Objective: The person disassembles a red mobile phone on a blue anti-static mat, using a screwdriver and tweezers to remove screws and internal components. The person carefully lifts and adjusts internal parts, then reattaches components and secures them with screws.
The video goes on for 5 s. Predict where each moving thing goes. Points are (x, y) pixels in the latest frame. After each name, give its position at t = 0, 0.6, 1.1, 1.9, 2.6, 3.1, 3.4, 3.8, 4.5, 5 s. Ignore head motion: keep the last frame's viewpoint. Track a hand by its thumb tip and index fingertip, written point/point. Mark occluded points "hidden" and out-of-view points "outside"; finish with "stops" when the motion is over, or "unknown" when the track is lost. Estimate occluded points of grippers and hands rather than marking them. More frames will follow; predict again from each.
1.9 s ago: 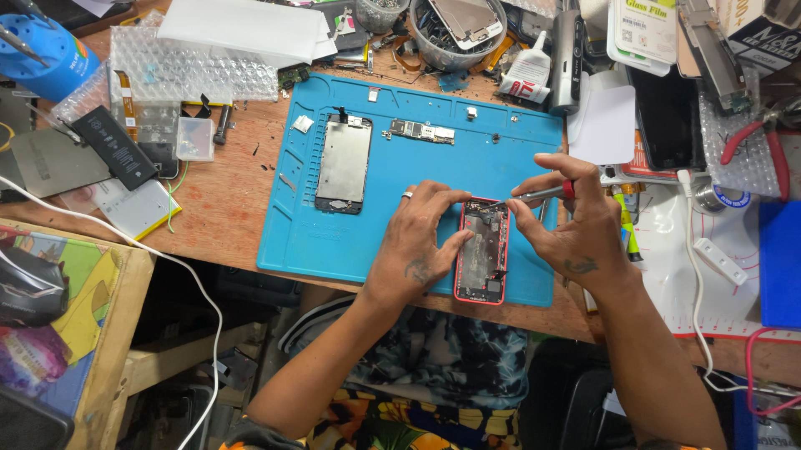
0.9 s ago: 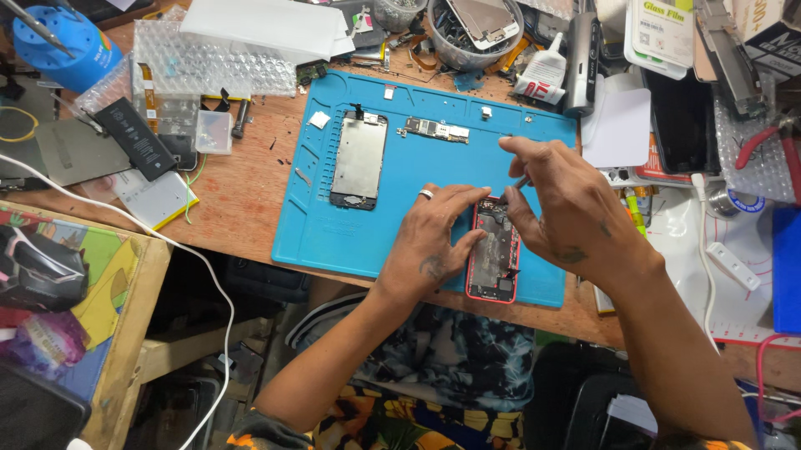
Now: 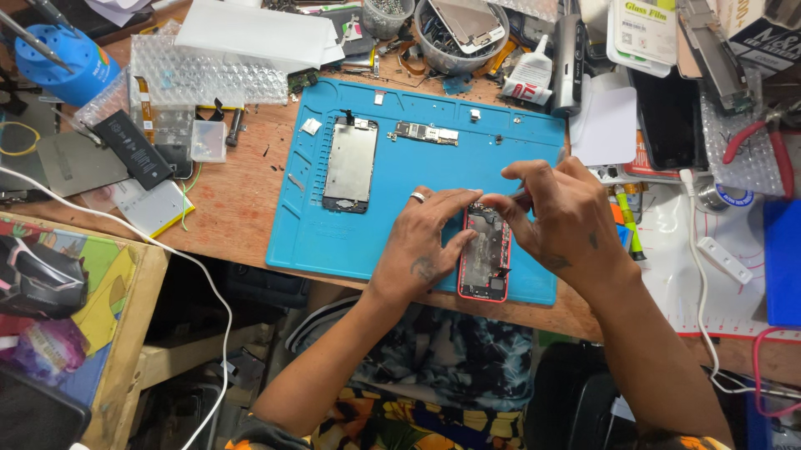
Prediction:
silver screwdriver with red cap: (514, 198) (513, 199) (627, 145) (585, 138) (535, 177) (535, 176) (537, 174) (535, 172) stops
left hand: (475, 235)/(480, 193) (476, 236)/(479, 195) (487, 318)/(490, 205) (497, 278)/(478, 194) (474, 199)/(461, 182) (462, 193)/(460, 184) (463, 196)/(462, 188) (464, 198)/(464, 192) (466, 201)/(465, 197) (464, 201)/(460, 200)
right hand: (488, 205)/(512, 175) (493, 213)/(515, 187) (606, 144)/(655, 129) (571, 140)/(607, 123) (520, 183)/(561, 159) (523, 182)/(563, 157) (526, 180)/(562, 152) (526, 175)/(557, 150) (523, 176)/(553, 150) (522, 176)/(549, 151)

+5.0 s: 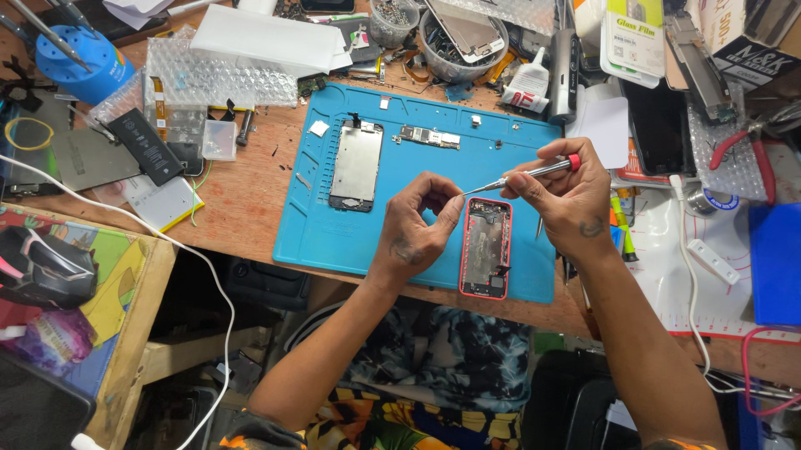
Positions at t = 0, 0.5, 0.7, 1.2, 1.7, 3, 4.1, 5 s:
red phone housing: (486, 249) (486, 249) (486, 249) (486, 249) (487, 249) (509, 234) stops
silver screwdriver with red cap: (526, 175) (526, 175) (538, 171) (568, 160) (572, 160) (564, 216) (549, 218) (538, 223)
left hand: (463, 200)/(459, 199) (473, 211)/(460, 194) (471, 213)/(454, 181) (475, 323)/(477, 245) (478, 314)/(473, 280) (513, 283)/(500, 253) stops
right hand: (517, 176)/(543, 154) (520, 176)/(545, 154) (534, 168)/(561, 148) (567, 158)/(595, 140) (572, 156)/(600, 138) (543, 218)/(573, 203) (531, 221)/(555, 205) (541, 234)/(541, 201)

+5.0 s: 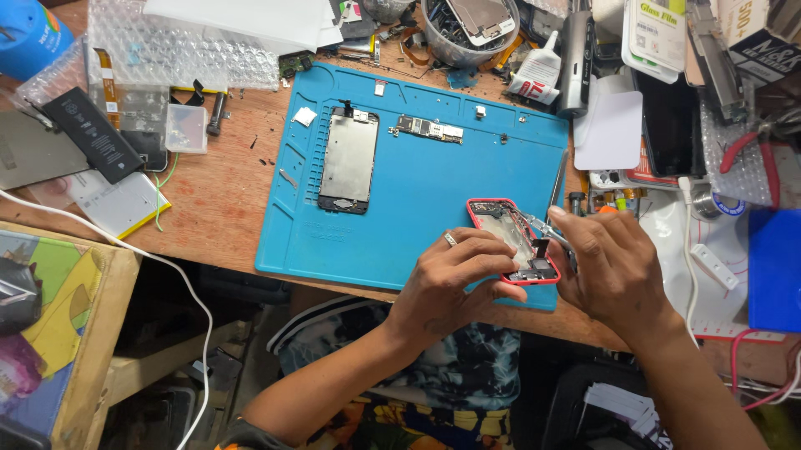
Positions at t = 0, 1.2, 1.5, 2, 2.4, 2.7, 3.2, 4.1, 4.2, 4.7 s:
left hand: (523, 303)/(515, 268) (537, 303)/(535, 276) (535, 302)/(533, 277) (534, 302)/(533, 277) (535, 300)/(533, 277) (529, 296)/(532, 277) (528, 299)/(532, 277) (529, 298)/(528, 279) (531, 299)/(528, 279) (524, 286)/(511, 263)
right hand: (550, 242)/(557, 211) (544, 238)/(544, 207) (538, 233)/(542, 209) (536, 239)/(533, 222) (530, 241)/(534, 227) (525, 230)/(535, 226) (536, 221)/(543, 206) (531, 222)/(534, 212) (529, 229)/(531, 218) (530, 221)/(538, 204)

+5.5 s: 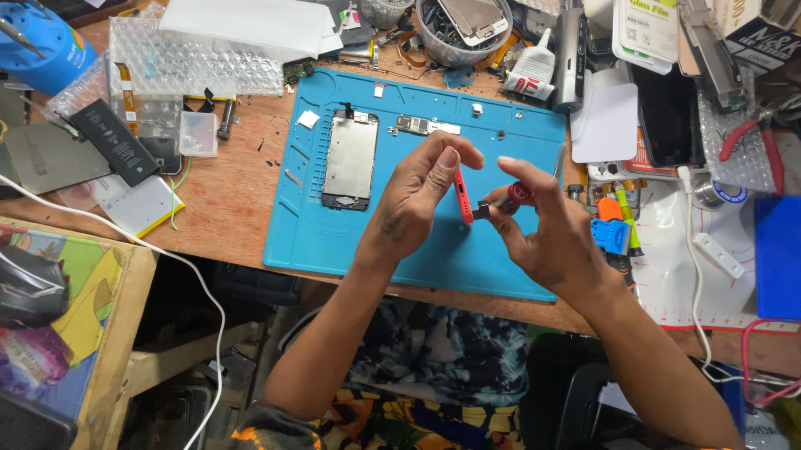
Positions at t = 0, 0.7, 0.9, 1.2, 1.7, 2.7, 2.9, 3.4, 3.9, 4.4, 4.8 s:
red phone housing: (463, 195) (455, 200) (453, 183) stops
silver screwdriver with red cap: (507, 200) (478, 197) (473, 197) (476, 199) (468, 201) (469, 203) (472, 205) (469, 204) (469, 203) stops
left hand: (452, 152)/(472, 161) (476, 236)/(444, 141) (464, 225)/(450, 126) (464, 225)/(465, 131) stops
right hand: (489, 211)/(507, 161) (479, 220)/(478, 175) (477, 221)/(474, 178) (477, 220)/(484, 181) (469, 224)/(467, 184) (467, 231)/(471, 192) (471, 224)/(478, 190) (463, 224)/(478, 192) (464, 227)/(482, 189) stops

